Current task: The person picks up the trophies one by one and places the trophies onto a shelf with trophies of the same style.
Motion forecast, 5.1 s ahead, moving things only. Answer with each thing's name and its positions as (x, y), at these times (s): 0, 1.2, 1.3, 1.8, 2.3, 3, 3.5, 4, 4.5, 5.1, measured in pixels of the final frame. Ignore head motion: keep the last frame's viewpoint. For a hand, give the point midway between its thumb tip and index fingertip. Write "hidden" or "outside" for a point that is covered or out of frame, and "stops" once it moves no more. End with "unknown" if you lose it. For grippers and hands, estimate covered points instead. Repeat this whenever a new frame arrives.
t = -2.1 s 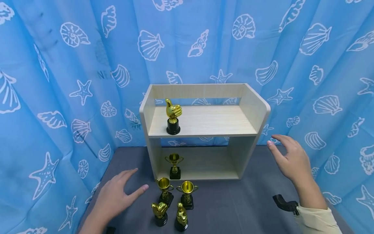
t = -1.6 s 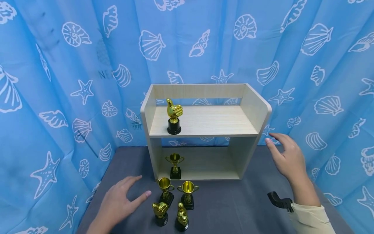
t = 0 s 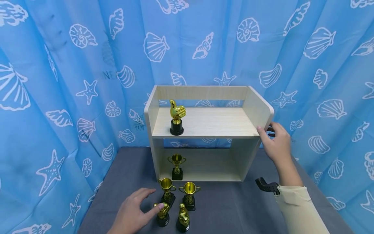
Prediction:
left hand: (164, 197) (167, 199) (167, 199) (168, 200) (170, 199) (172, 203) (173, 204) stops
right hand: (265, 124) (264, 115) (264, 113) (265, 107) stops

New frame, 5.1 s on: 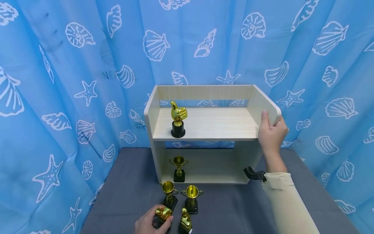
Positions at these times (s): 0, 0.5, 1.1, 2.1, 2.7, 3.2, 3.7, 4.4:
left hand: (173, 211) (169, 212) (168, 209) (167, 206) stops

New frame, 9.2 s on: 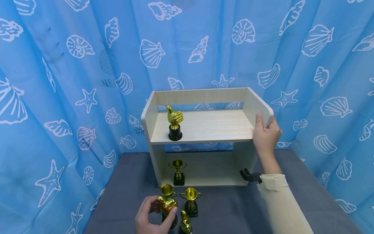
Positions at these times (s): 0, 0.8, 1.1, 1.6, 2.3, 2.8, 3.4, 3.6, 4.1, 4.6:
left hand: (172, 201) (174, 200) (175, 201) (176, 201) (176, 200) (176, 200) (178, 199) stops

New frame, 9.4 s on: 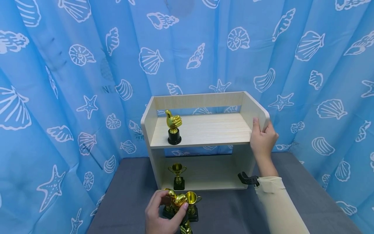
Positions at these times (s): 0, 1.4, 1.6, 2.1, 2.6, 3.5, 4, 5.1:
gold thumbs-up trophy with black base: (178, 202) (179, 200) (179, 199) (180, 198) (179, 195) (180, 192) (182, 191) (182, 187)
left hand: (184, 198) (184, 196) (185, 195) (186, 194) (185, 192) (185, 189) (186, 187) (187, 184)

